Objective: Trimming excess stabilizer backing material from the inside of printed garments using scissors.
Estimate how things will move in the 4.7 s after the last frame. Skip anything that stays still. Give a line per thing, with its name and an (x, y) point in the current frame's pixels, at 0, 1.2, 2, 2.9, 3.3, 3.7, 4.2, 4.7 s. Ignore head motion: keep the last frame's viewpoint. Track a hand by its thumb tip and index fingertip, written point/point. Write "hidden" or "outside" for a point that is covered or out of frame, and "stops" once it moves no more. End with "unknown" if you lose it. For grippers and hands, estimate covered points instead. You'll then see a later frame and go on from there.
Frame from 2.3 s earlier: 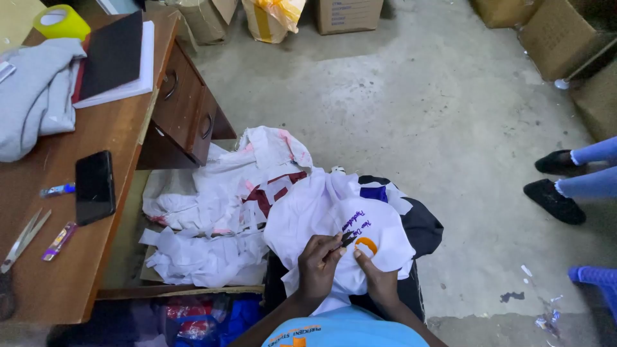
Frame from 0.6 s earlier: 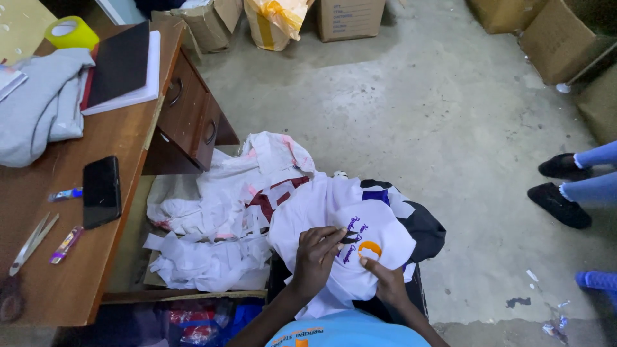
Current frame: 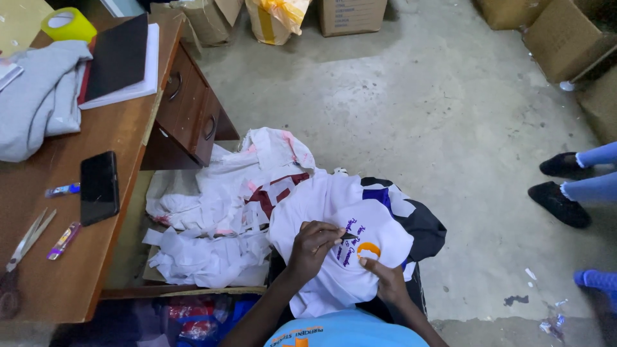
white embroidered shirt with backing: (341, 234) (314, 220) (340, 230) (337, 240) (345, 247) (351, 256) (336, 233) (336, 234)
small red thread snips: (343, 235) (264, 215) hidden (323, 225) (333, 231) (348, 240) (354, 265) (344, 252)
left hand: (339, 240)/(343, 230) (267, 198)/(268, 196) (358, 303)/(367, 303) (342, 226)/(335, 212) (344, 223)/(347, 217) (353, 237)/(365, 220) (359, 275)/(357, 240) (352, 260)/(348, 234)
right hand: (361, 261)/(364, 236) (332, 236)/(341, 222) (390, 241)/(390, 244) (392, 226)/(380, 225) (409, 248)/(388, 227) (387, 305)/(368, 257) (376, 228)/(370, 221) (369, 238)/(362, 221)

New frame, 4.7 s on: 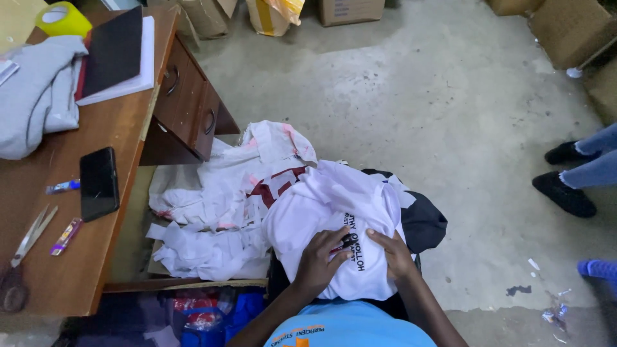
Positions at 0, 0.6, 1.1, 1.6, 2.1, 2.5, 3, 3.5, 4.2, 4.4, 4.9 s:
left hand: (350, 253)/(347, 227) (345, 249)/(344, 234) (347, 252)/(346, 236) (346, 245)/(346, 236) (340, 249)/(338, 233) (342, 251)/(341, 236) stops
right hand: (368, 231)/(361, 214) (370, 235)/(370, 219) (368, 236)/(368, 220) (358, 236)/(366, 222) (376, 238)/(374, 224) (378, 239)/(370, 226) (377, 240)/(367, 227) (377, 242)/(371, 233) (376, 244)/(369, 230) (378, 247)/(375, 235) (362, 236)/(369, 213)

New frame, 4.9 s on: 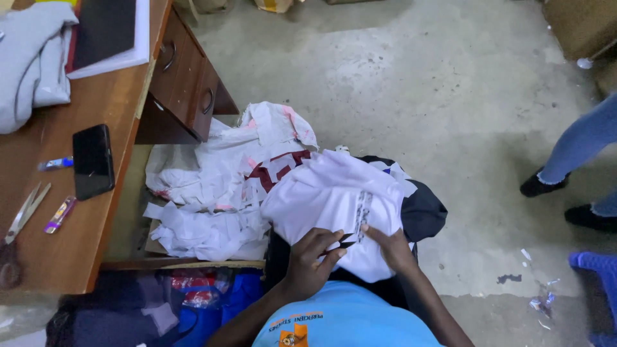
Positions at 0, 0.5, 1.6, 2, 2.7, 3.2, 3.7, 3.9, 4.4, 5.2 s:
small red thread snips: (342, 242) (343, 234) (342, 233) (343, 231) (343, 234) (345, 235) (346, 237) (347, 237) (344, 237) (322, 274)
left hand: (343, 250)/(341, 231) (341, 239)/(341, 225) (339, 237)/(340, 227) (339, 236)/(340, 226) (338, 237)/(341, 229) (340, 238)/(343, 229) (344, 243)/(345, 229) (344, 243)/(345, 229) (343, 242)/(345, 231) (331, 282)/(345, 285)
right hand: (363, 227)/(371, 203) (363, 216)/(367, 195) (359, 223)/(365, 199) (359, 224)/(364, 200) (360, 225)/(366, 201) (359, 227)/(363, 205) (364, 222)/(364, 201) (364, 222)/(365, 203) (363, 221)/(366, 199) (356, 246)/(362, 221)

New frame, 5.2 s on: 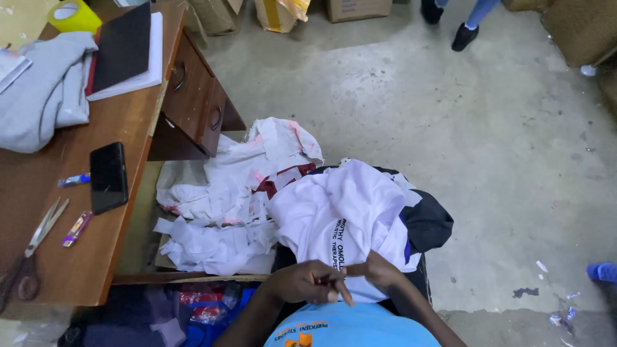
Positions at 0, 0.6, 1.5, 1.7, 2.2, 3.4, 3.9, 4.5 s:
white embroidered shirt with backing: (342, 222) (345, 230) (336, 227) (331, 227) (334, 222) (343, 218) (336, 217) (337, 227)
small red thread snips: (326, 282) (326, 242) (67, 264) stops
left hand: (336, 292)/(349, 295) (339, 249)/(344, 248) (281, 261)/(293, 242) (325, 242)/(325, 218) (331, 217)/(341, 220) (330, 261)/(323, 267) (351, 258)/(344, 263) (272, 256)/(271, 268)
right hand: (360, 256)/(367, 231) (390, 293)/(380, 260) (348, 274)/(329, 243) (327, 277)/(323, 252) (373, 225)/(368, 223) (398, 148)/(396, 146) (353, 216)/(356, 214) (356, 226)/(368, 227)

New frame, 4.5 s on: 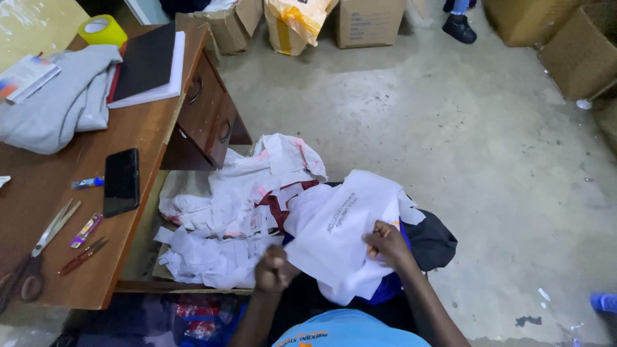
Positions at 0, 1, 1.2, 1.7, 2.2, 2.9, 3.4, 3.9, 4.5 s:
white embroidered shirt with backing: (345, 236) (351, 239) (352, 240) (363, 229) (354, 245) (355, 226) (354, 233) (353, 237) (348, 234)
large dark-handled scissors: (37, 252) (37, 252) (37, 252) (37, 252) (24, 268) (311, 280) (315, 271) (315, 253) (280, 265)
left hand: (281, 262)/(280, 274) (311, 249)/(320, 232) (301, 243)/(310, 227) (48, 278)/(47, 268) (104, 251)/(101, 242) (306, 321)/(305, 311) (313, 302)/(308, 300) (318, 287)/(312, 282) (250, 291)/(254, 278)
right hand: (363, 237)/(375, 239) (314, 293)/(321, 255) (331, 261)/(333, 242) (365, 252)/(362, 235) (365, 246)/(364, 242) (353, 214)/(351, 209) (346, 253)/(344, 234) (361, 249)/(347, 246) (354, 256)/(363, 256)

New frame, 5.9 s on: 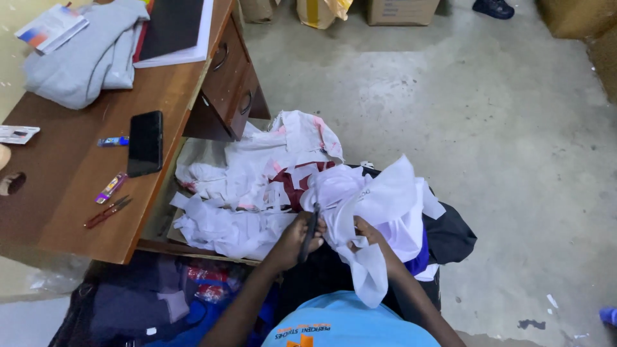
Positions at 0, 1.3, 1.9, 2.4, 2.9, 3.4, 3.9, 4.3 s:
large dark-handled scissors: (311, 229) (368, 250) (320, 290) (319, 273) (326, 262) (327, 265) (337, 249) (334, 245)
left hand: (322, 241)/(319, 221) (362, 284)/(365, 271) (301, 308)/(295, 310) (302, 299)/(301, 294) (303, 293)/(305, 286) (316, 295)/(312, 289) (324, 280)/(319, 280) (317, 275)/(314, 269)
right hand: (356, 235)/(358, 217) (372, 249)/(371, 237) (373, 251)/(378, 254) (357, 249)/(359, 248) (348, 248)/(348, 241) (343, 256)/(345, 261) (342, 262)/(341, 264) (381, 245)/(383, 224)

